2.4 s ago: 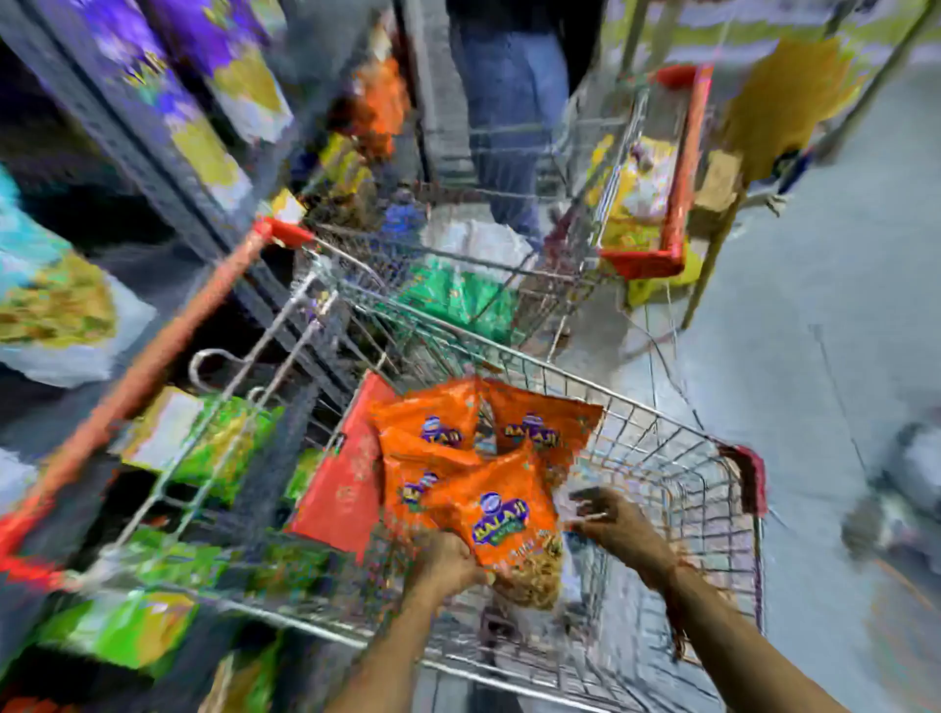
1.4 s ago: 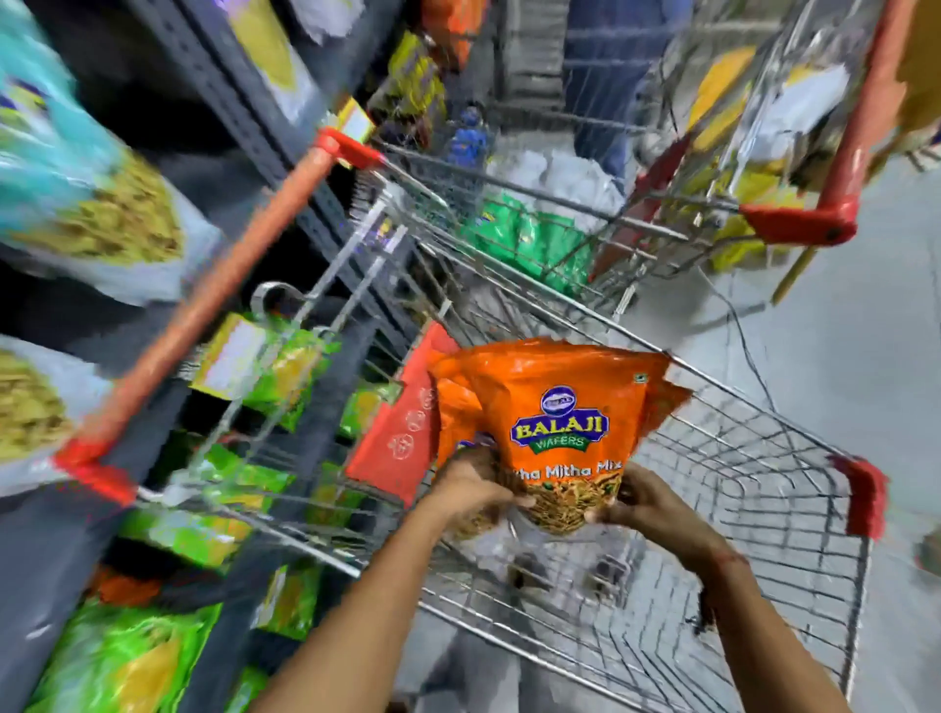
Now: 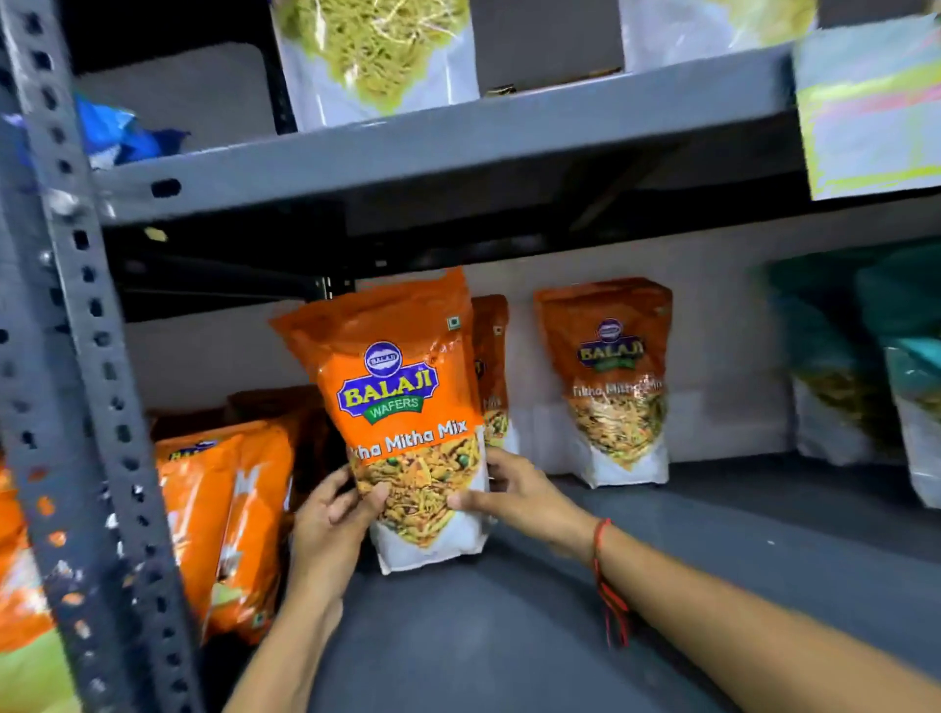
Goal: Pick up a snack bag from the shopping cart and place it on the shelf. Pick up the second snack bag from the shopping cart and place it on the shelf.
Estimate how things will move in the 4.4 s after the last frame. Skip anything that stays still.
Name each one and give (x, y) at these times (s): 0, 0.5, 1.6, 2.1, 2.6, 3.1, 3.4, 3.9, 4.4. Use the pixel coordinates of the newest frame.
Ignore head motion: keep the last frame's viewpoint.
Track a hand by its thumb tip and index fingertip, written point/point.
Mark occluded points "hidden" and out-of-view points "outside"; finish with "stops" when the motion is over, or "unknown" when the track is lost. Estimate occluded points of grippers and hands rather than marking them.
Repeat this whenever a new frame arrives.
orange Balaji Tikha Mitha Mix bag: (403, 422) (406, 433) hidden hidden hidden hidden hidden (416, 438) (416, 438)
orange Balaji Tikha Mitha Mix bag: hidden hidden hidden hidden hidden hidden hidden outside (691, 402)

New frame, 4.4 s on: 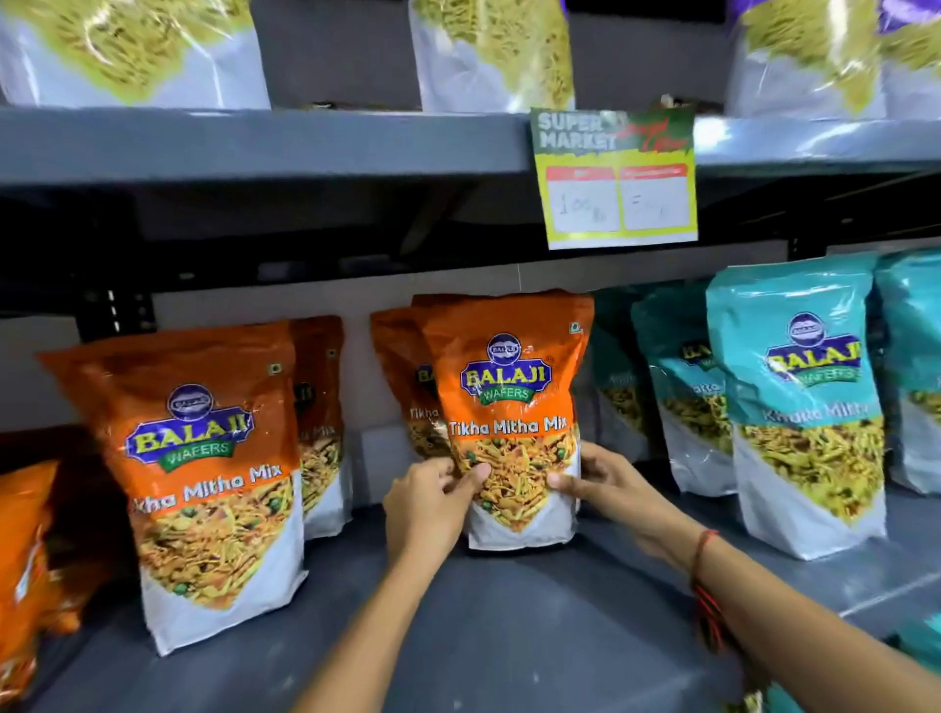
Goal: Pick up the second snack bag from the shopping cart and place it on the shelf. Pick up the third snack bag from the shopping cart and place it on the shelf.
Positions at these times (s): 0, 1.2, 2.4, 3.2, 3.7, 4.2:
orange Balaji Tikha Mitha Mix bag: outside outside outside outside (607, 417) (395, 463)
left hand: (486, 461)/(446, 502) outside outside outside (537, 579)/(488, 527) (351, 535)/(343, 528)
right hand: (546, 479)/(538, 455) outside outside outside (617, 632)/(624, 523) (428, 562)/(434, 496)

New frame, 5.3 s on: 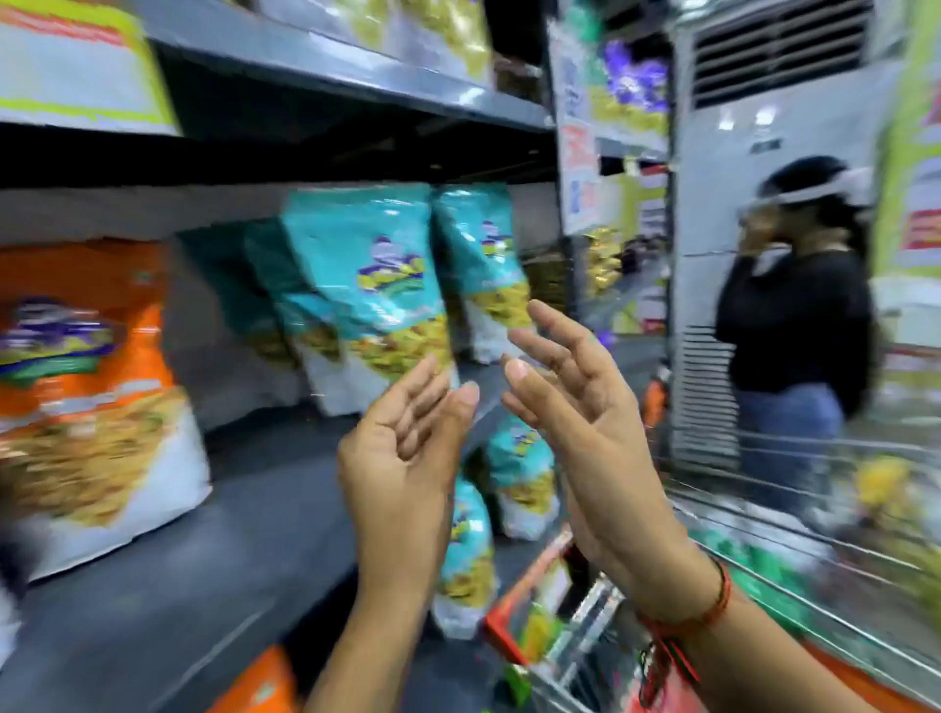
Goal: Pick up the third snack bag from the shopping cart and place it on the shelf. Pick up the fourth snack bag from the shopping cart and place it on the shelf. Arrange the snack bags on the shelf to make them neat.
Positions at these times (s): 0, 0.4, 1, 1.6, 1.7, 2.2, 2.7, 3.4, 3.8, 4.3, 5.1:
orange Balaji Tikha Mitha Mix bag: (868, 687) (868, 687) outside (868, 712) (845, 671) (541, 335) (295, 382) (300, 361) stops
left hand: (501, 404)/(472, 362) (858, 648)/(846, 610) outside outside/(801, 708) (815, 710)/(777, 667) (475, 549)/(415, 449) (255, 491)/(213, 445) (211, 471)/(145, 421) unknown
right hand: (537, 382)/(552, 319) (906, 589)/(916, 555) outside outside outside (524, 604)/(527, 496) (320, 522)/(323, 462) (328, 433)/(357, 357) outside outside outside

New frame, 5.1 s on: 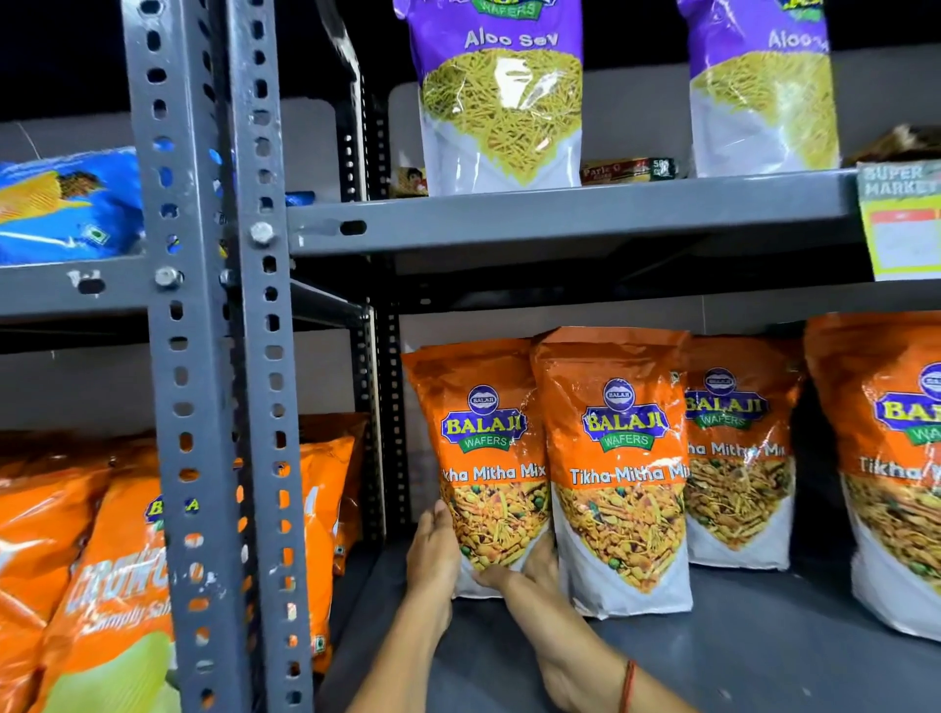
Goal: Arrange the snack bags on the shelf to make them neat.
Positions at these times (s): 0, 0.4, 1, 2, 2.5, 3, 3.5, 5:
orange Balaji Tikha Mitha Mix bag: (488, 463) (491, 464) (649, 490) stops
orange Balaji Tikha Mitha Mix bag: (735, 450) (735, 450) (735, 450) (735, 450) (735, 450) (735, 450) (735, 450) (674, 452)
orange Balaji Tikha Mitha Mix bag: (620, 469) (620, 469) (615, 473) (534, 509) (516, 508) (519, 508) (521, 507) (513, 504)
left hand: (439, 502)/(444, 506) (453, 507)/(460, 512) (635, 558)/(576, 526) (532, 618)/(484, 552) (495, 616)/(465, 555) (510, 622)/(470, 555) (515, 624)/(459, 548) (697, 513)/(653, 514)
right hand: (469, 582)/(522, 507) (507, 604)/(546, 501) (653, 580)/(639, 518) (563, 667)/(570, 552) (544, 667)/(556, 551) (549, 659)/(561, 551) (566, 664)/(582, 534) (697, 514)/(705, 481)

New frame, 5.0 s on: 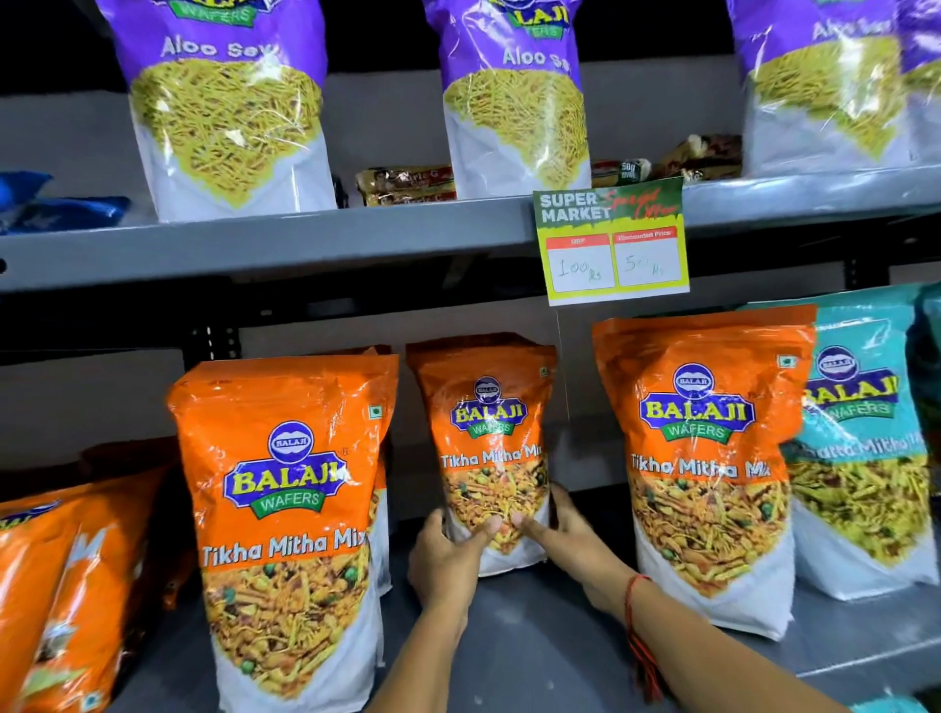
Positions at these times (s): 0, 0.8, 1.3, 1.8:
orange Balaji Tikha Mitha Mix bag: (706, 468) (706, 468) (691, 463) (619, 454)
left hand: (502, 516)/(472, 518) (522, 510)/(482, 476) (685, 548)/(631, 515) (649, 562)/(598, 532)
right hand: (507, 516)/(522, 482) (547, 519)/(562, 465) (736, 571)/(764, 516) (675, 587)/(685, 516)

